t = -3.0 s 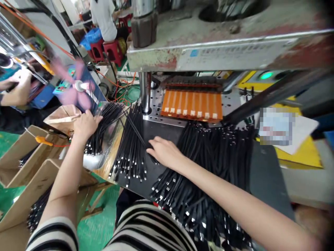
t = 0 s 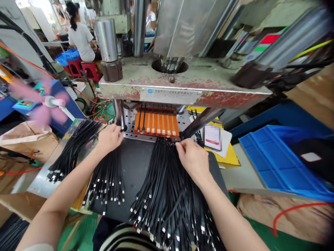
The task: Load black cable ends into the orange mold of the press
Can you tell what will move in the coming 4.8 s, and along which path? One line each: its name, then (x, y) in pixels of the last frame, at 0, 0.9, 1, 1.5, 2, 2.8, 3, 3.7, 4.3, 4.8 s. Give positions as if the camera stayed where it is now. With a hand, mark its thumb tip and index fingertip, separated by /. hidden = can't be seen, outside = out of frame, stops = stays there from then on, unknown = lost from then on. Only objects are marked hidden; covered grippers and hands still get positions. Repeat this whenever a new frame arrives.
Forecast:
pair of flat black cables: hidden (150, 153) (161, 151) (155, 124) (156, 121) (148, 123) (151, 122) stops
pair of flat black cables: hidden hidden hidden hidden hidden hidden hidden hidden (171, 128) (172, 109)
left hand: (126, 133)/(123, 129) (159, 130)/(163, 130) (163, 126)/(169, 129) (171, 91)/(174, 96) (148, 131)/(150, 131) (156, 109)/(155, 106) (149, 115)/(150, 111) (120, 131)/(118, 133) (186, 132)/(178, 132) (170, 122)/(173, 116)
right hand: (173, 143)/(175, 146) (153, 144)/(152, 146) (154, 144)/(151, 147) (139, 152)/(144, 155) (149, 114)/(151, 118) (151, 121)/(152, 122) (162, 125)/(163, 125) (175, 149)/(178, 155) (163, 147)/(161, 151) (161, 115)/(161, 118)

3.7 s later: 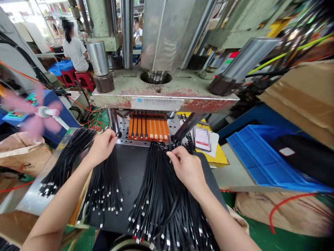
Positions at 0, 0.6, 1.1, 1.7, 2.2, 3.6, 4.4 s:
pair of flat black cables: hidden (161, 133) (162, 115) (159, 128) (158, 131) hidden (157, 122)
left hand: (115, 138)/(113, 140) (173, 137)/(167, 137) (160, 128)/(163, 122) (156, 127)/(158, 121) (153, 119)/(152, 115) (180, 137)/(172, 138) (160, 139)/(166, 137)
right hand: (169, 153)/(172, 158) (155, 152)/(154, 155) (153, 121)/(154, 124) (159, 121)/(155, 121) (163, 128)/(162, 127) (170, 137)/(168, 136) (163, 121)/(161, 123)

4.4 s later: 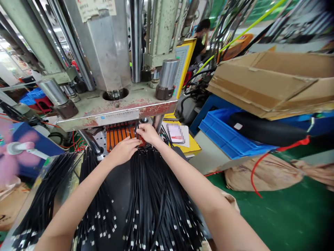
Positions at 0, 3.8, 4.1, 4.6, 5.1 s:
left hand: (136, 147)/(141, 144) (14, 229)/(23, 213) (113, 150)/(117, 149) (72, 162)/(65, 167) unknown
right hand: (136, 130)/(136, 133) (215, 172)/(214, 169) (117, 156)/(114, 155) (146, 163)/(153, 164) (149, 155)/(151, 156)

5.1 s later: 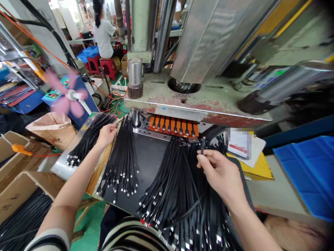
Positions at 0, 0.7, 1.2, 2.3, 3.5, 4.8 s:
pair of flat black cables: hidden (192, 138) (135, 146) (138, 154) stops
right hand: (197, 156)/(196, 157) (196, 143)/(190, 155) (154, 173)/(156, 173) unknown

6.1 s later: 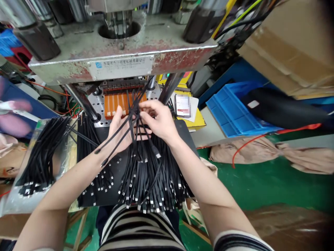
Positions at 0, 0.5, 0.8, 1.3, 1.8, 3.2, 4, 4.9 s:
pair of flat black cables: (85, 138) (85, 138) (85, 138) (79, 147) (69, 145) (105, 109) (91, 109) (91, 109)
bunch of molded black cables: (130, 125) (134, 126) (92, 138) (39, 152) (44, 148) hidden hidden hidden
black plastic runner strip: (140, 105) (190, 101) hidden hidden hidden hidden hidden hidden
left hand: (124, 103)/(144, 118) (139, 136)/(134, 141) unknown
right hand: (142, 111)/(139, 107) (184, 111)/(180, 117) (218, 160)/(216, 161) (104, 155)/(103, 156) (107, 141)/(104, 145) (113, 107)/(116, 105) (147, 129)/(147, 129) (122, 138)/(116, 136)

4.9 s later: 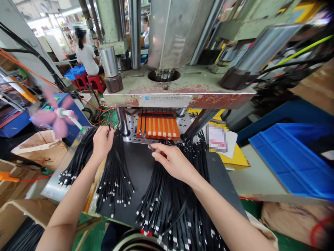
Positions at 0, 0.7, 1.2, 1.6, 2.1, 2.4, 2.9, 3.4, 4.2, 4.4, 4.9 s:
pair of flat black cables: hidden (150, 127) (156, 121) (157, 123) (152, 127) (153, 122) stops
pair of flat black cables: hidden hidden hidden hidden hidden hidden hidden (153, 140) (168, 121) (165, 125) (167, 129)
left hand: (111, 130)/(112, 132) (162, 110)/(153, 118) (151, 134)/(154, 133) (154, 142)/(157, 132) (156, 114)/(156, 115) (122, 136)/(116, 136) (115, 134)/(116, 132) (158, 137)/(160, 137) (178, 117)/(174, 107) (160, 136)/(164, 136) (165, 124)/(166, 120)
right hand: (154, 154)/(148, 150) (149, 152)/(146, 154) (153, 118)/(153, 122) (153, 121)/(151, 120) (156, 122)/(157, 122) (174, 154)/(178, 157) (169, 151)/(169, 146) (157, 142)/(157, 144) (164, 121)/(164, 125) (162, 120)/(162, 124) (168, 119)/(165, 120)

